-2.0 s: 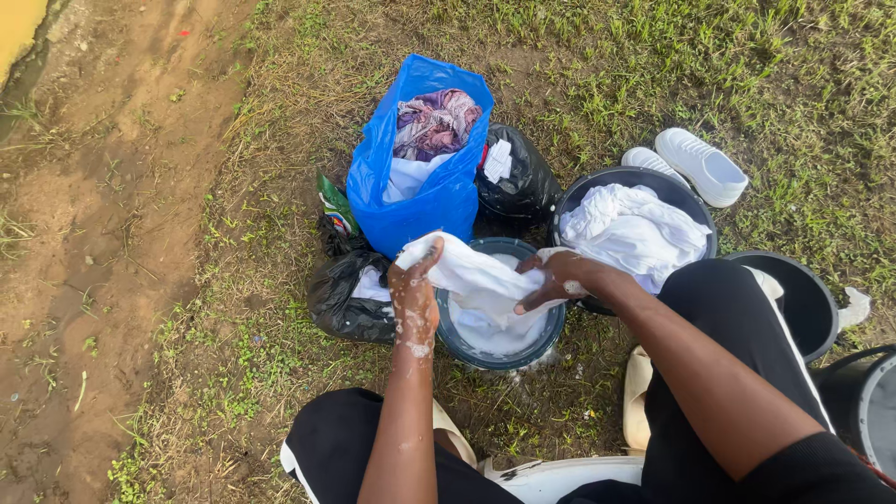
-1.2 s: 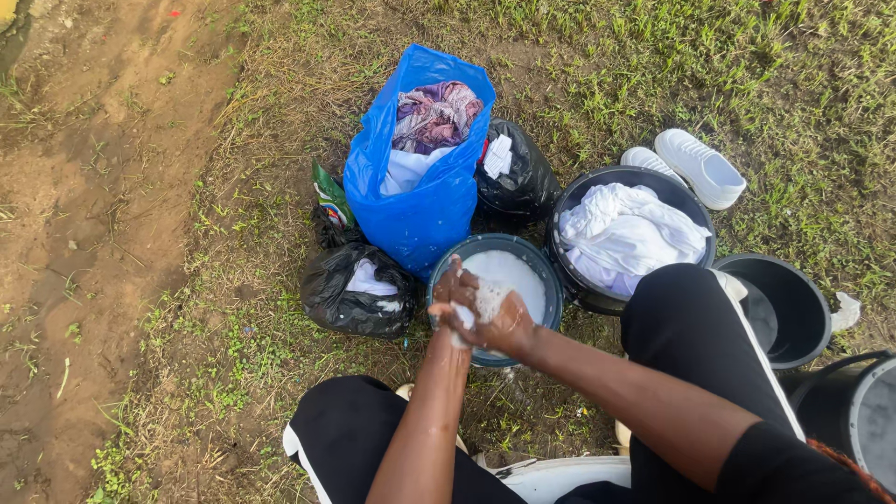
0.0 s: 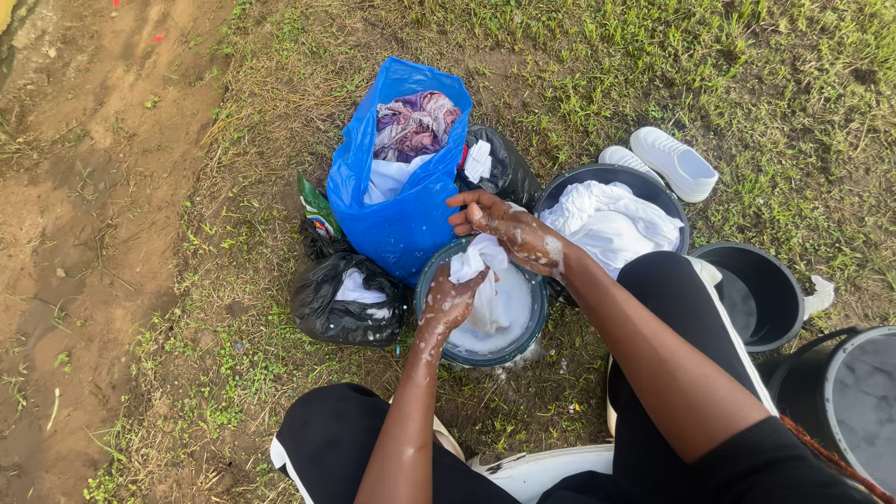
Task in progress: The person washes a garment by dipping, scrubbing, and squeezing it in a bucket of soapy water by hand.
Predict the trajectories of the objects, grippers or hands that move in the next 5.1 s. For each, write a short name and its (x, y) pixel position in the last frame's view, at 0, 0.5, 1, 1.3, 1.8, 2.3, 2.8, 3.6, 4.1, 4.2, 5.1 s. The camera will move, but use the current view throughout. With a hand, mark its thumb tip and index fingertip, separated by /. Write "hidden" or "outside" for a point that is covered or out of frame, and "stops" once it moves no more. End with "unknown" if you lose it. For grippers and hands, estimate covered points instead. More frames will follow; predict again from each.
wet white garment: (483, 277) (456, 268) (460, 280) (439, 282) (456, 298) (481, 305) (486, 304) (477, 298) (473, 296) (477, 288) (470, 315)
left hand: (490, 273)/(479, 266) (450, 251)/(441, 252) (467, 263)/(452, 255) (407, 242)/(414, 240) (434, 264)/(444, 261) (457, 257)/(464, 261) (501, 303)/(453, 284) (442, 254)/(448, 244) (429, 263)/(428, 260) (429, 261)/(426, 257) (454, 268)/(463, 271)
right hand: (477, 212)/(452, 213) (478, 242)/(474, 237) (481, 315)/(480, 274) (476, 281)/(472, 263) (434, 319)/(437, 306) (483, 249)/(469, 250) (461, 257)/(468, 267) (502, 294)/(481, 264) (489, 252)/(484, 251) (500, 236)/(483, 235) (458, 289)/(455, 269)

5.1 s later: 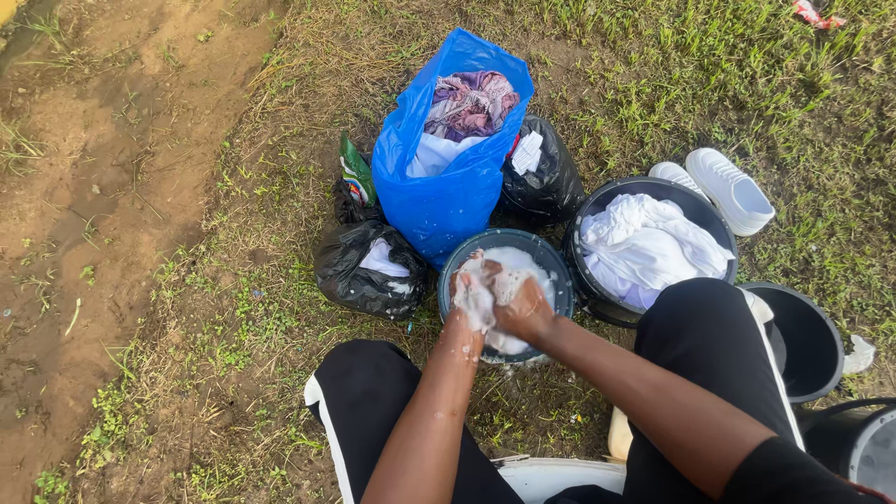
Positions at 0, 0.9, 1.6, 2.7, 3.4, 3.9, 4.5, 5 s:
wet white garment: (490, 300) (519, 282) (508, 284) (499, 289) (501, 291) (506, 294) (505, 293) (500, 290)
left hand: (482, 249)/(489, 254) (496, 260)/(493, 250) (492, 254)/(492, 251) (483, 249)/(480, 249) (486, 250)/(480, 250) (498, 259)/(484, 254) (494, 260)/(489, 254) (482, 246)/(480, 238)
right hand: (485, 271)/(485, 250) (544, 221)/(533, 227) (524, 237)/(530, 223) (514, 242)/(511, 241) (516, 247)/(507, 247) (512, 264)/(502, 245) (512, 258)/(512, 247) (516, 283)/(524, 259)

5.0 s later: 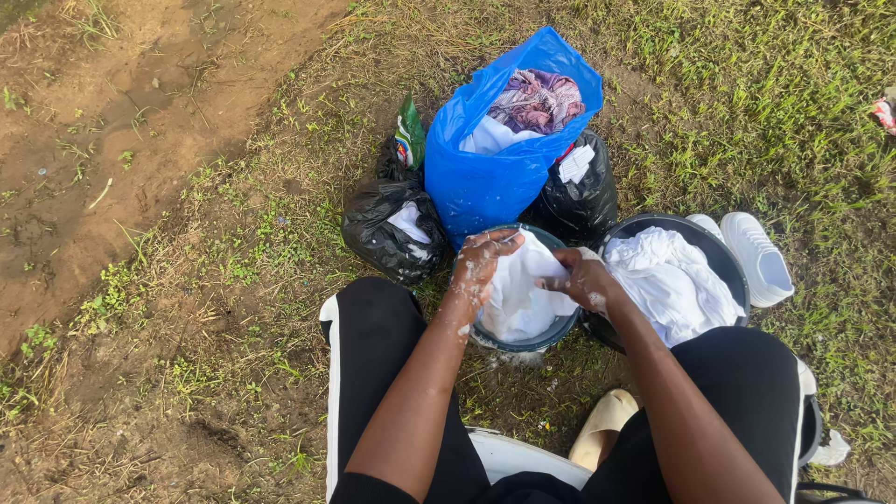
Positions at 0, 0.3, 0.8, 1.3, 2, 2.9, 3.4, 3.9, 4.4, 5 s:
wet white garment: (521, 286) (520, 265) (547, 269) (523, 285) (525, 288) (544, 276) (541, 277) (537, 273) (516, 282) (538, 279)
left hand: (519, 239)/(518, 233) (484, 223)/(483, 217) (528, 259)/(505, 251) (518, 236)/(521, 243) (537, 254)/(535, 264) (527, 233)/(534, 237) (516, 236)/(502, 238) (515, 234)/(494, 231) (504, 243)/(507, 238) (508, 240)/(510, 241)
right hand: (539, 284)/(550, 266) (557, 250)/(554, 243) (595, 226)/(575, 222) (577, 262)/(543, 241) (522, 240)/(537, 230) (583, 233)/(579, 238) (589, 245)/(580, 238) (599, 238)/(587, 232) (556, 252)/(524, 257) (577, 247)/(573, 234)

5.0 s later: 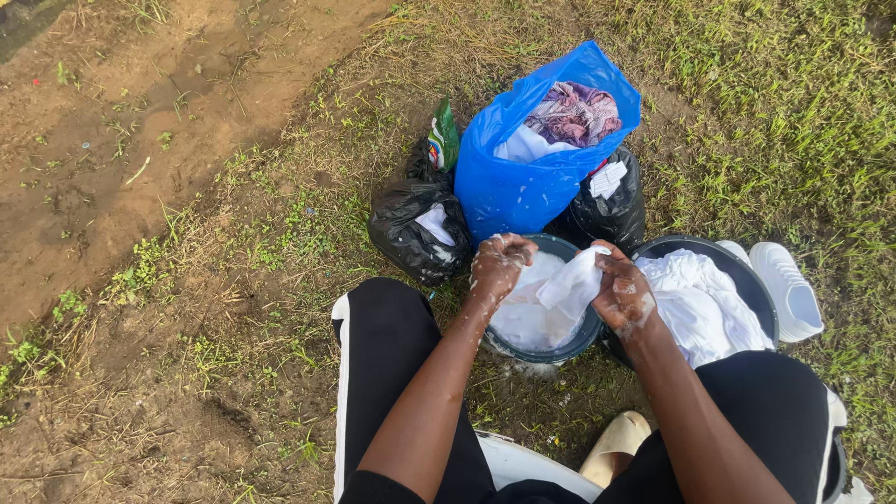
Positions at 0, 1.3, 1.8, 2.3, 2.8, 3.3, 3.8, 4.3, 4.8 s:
wet white garment: (560, 291) (529, 300) (562, 307) (563, 297) (563, 304) (526, 277) (549, 277) (528, 290) (545, 299)
left hand: (533, 250)/(534, 252) (529, 272)/(541, 280) (568, 269)/(569, 281) (544, 269)/(539, 265) (559, 290)/(546, 259) (525, 235)/(521, 216) (495, 220)/(513, 220) (533, 247)/(536, 242) (540, 243)/(552, 264)
right hand: (602, 263)/(598, 249) (513, 295)/(503, 269) (589, 248)/(593, 268) (632, 245)/(629, 246) (600, 246)/(596, 255) (550, 307)/(566, 287) (608, 248)/(581, 243) (506, 296)/(526, 281) (553, 285)/(556, 289)

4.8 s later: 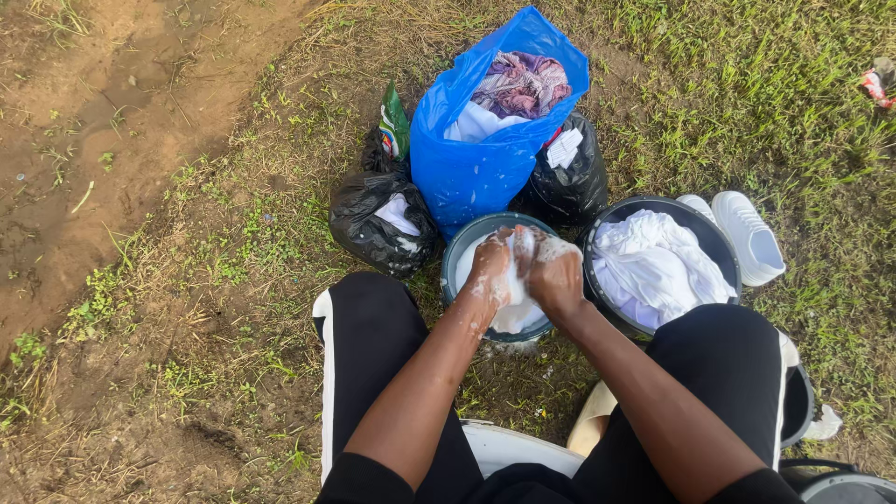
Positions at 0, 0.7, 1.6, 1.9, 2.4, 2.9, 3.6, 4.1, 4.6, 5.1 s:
wet white garment: (517, 280) (526, 280) (530, 245) (532, 239) (547, 279) (543, 276) (506, 256) (511, 237) (525, 227) (502, 266)
left hand: (506, 224)/(521, 244) (490, 199)/(475, 187) (503, 204)/(499, 194) (507, 188)/(498, 182) (234, 301)/(246, 311) (297, 244)/(303, 245) (477, 189)/(476, 192) (458, 185)/(490, 181) (436, 177)/(480, 174) (489, 220)/(507, 218)
right hand: (523, 265)/(527, 268) (547, 242)/(555, 240) (576, 223)/(575, 214) (579, 221)/(576, 217) (577, 231)/(577, 225) (560, 231)/(557, 234) (563, 305)/(574, 279) (569, 243)/(560, 230) (600, 214)/(564, 200) (502, 260)/(507, 239)

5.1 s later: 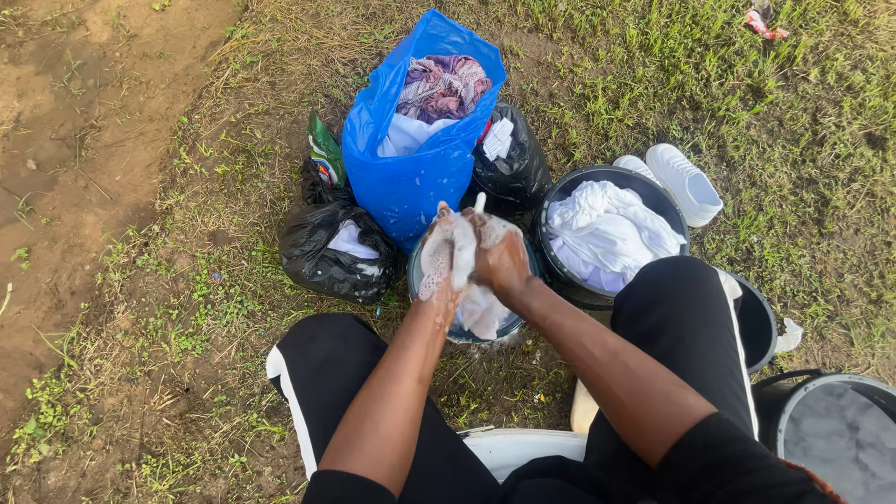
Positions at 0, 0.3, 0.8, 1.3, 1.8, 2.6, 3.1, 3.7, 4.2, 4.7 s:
wet white garment: (463, 263) (469, 275) (485, 265) (487, 268) (471, 274) (494, 281) (487, 268) (486, 273) (484, 278) (486, 280)
left hand: (441, 220)/(459, 213) (461, 228)/(470, 223) (430, 205)/(444, 202) (451, 216)/(466, 222) (457, 218)/(469, 220) (480, 254)/(482, 242) (473, 241)/(471, 222) (474, 250)/(473, 233) (484, 258)/(482, 240) (490, 251)/(483, 245)
right hand: (460, 259)/(461, 237) (464, 250)/(466, 230) (509, 267)/(519, 259) (481, 224)/(489, 218) (457, 280)/(475, 281) (553, 175)/(531, 211) (528, 200)/(516, 219) (516, 241)/(514, 228) (510, 241)/(510, 231) (508, 244)/(502, 235)

